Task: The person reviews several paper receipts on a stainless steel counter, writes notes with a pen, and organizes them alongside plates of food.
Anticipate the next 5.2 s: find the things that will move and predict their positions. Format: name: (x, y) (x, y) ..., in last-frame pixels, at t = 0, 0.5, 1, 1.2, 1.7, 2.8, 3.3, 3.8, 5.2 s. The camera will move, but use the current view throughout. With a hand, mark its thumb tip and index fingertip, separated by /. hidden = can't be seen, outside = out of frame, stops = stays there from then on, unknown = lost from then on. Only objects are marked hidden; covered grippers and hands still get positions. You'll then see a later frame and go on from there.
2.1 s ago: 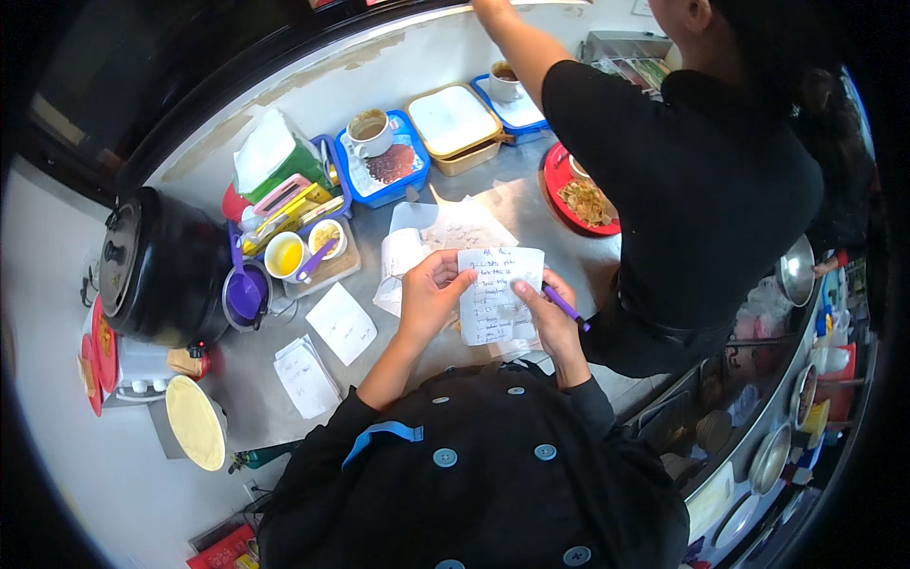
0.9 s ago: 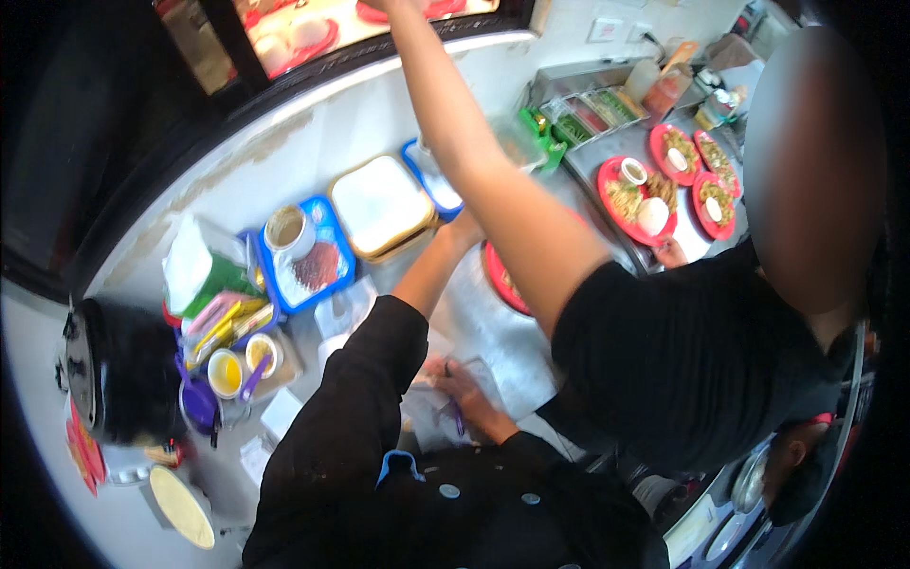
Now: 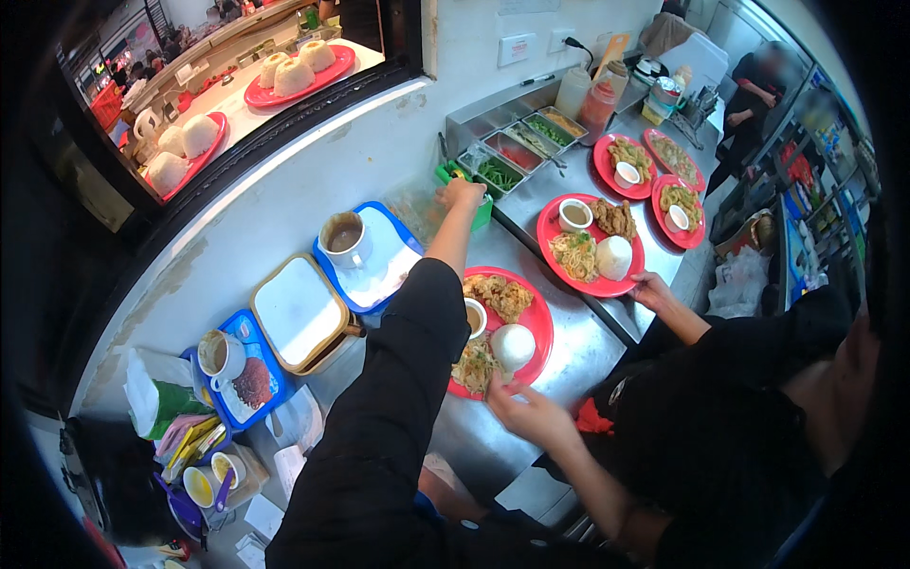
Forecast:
left hand: (483, 191)/(463, 191) (468, 207)/(462, 208) (464, 198)/(449, 198) (468, 212)/(458, 209) (489, 216)/(484, 214) (504, 272)/(501, 272) (479, 204)/(462, 204) (478, 211)/(467, 211) (498, 202)/(487, 219)
right hand: (518, 384)/(502, 376) (431, 398)/(417, 391) (464, 410)/(451, 400) (459, 419)/(446, 409) (476, 410)/(461, 405) (397, 477)/(381, 462) (476, 428)/(462, 415) (488, 444)/(474, 431) (393, 481)/(377, 470)

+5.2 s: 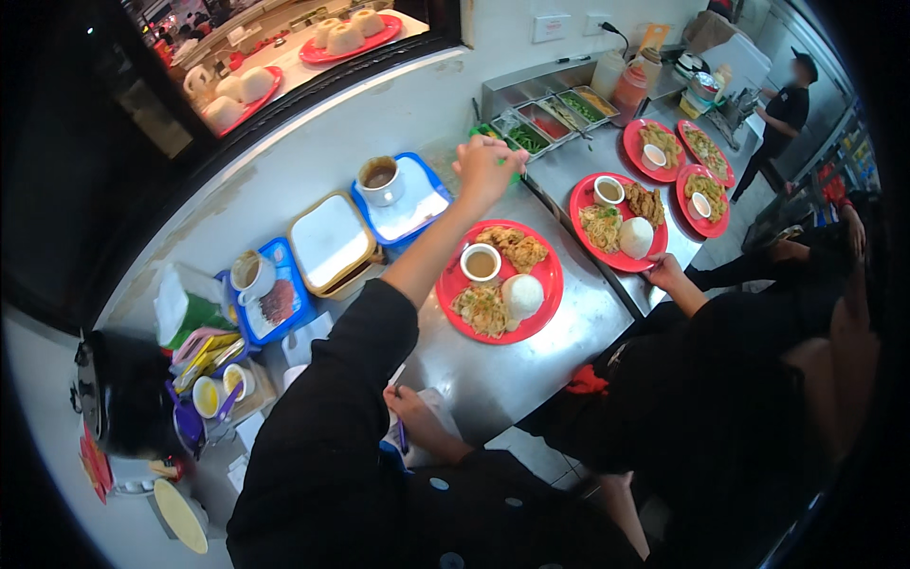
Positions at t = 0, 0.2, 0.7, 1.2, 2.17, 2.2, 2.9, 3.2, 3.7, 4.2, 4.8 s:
handwritten paper order slip: (398, 434) (385, 424) (395, 406) (402, 398) (398, 407) (397, 407) (384, 408) (379, 409) (377, 411) (386, 406) (396, 405)
purple pen: (401, 434) (407, 426) (424, 409) (428, 397) (422, 405) (422, 405) (405, 405) (402, 406) (401, 408) (410, 403) (422, 405)
small piece of clear tape: hidden hidden (243, 478) (315, 467) (316, 469) (314, 468) hidden hidden hidden hidden hidden
left hand: (525, 156)/(515, 172) (408, 198)/(426, 229) (230, 479)/(238, 480) (315, 470)/(312, 477) (331, 467)/(317, 465) (329, 466)/(314, 466) (311, 450)/(320, 449) (305, 441)/(309, 435) (308, 440)/(319, 451) (299, 454)/(311, 455) (286, 503)/(292, 503)
right hand: (393, 412)/(381, 399) (398, 403)/(388, 391) (407, 395)/(405, 383) (418, 389)/(409, 379) (415, 394)/(403, 382) (414, 395)/(403, 383) (399, 395)/(391, 380) (396, 395)/(388, 382) (392, 394)/(387, 385) (401, 391)/(395, 379) (411, 394)/(406, 382)

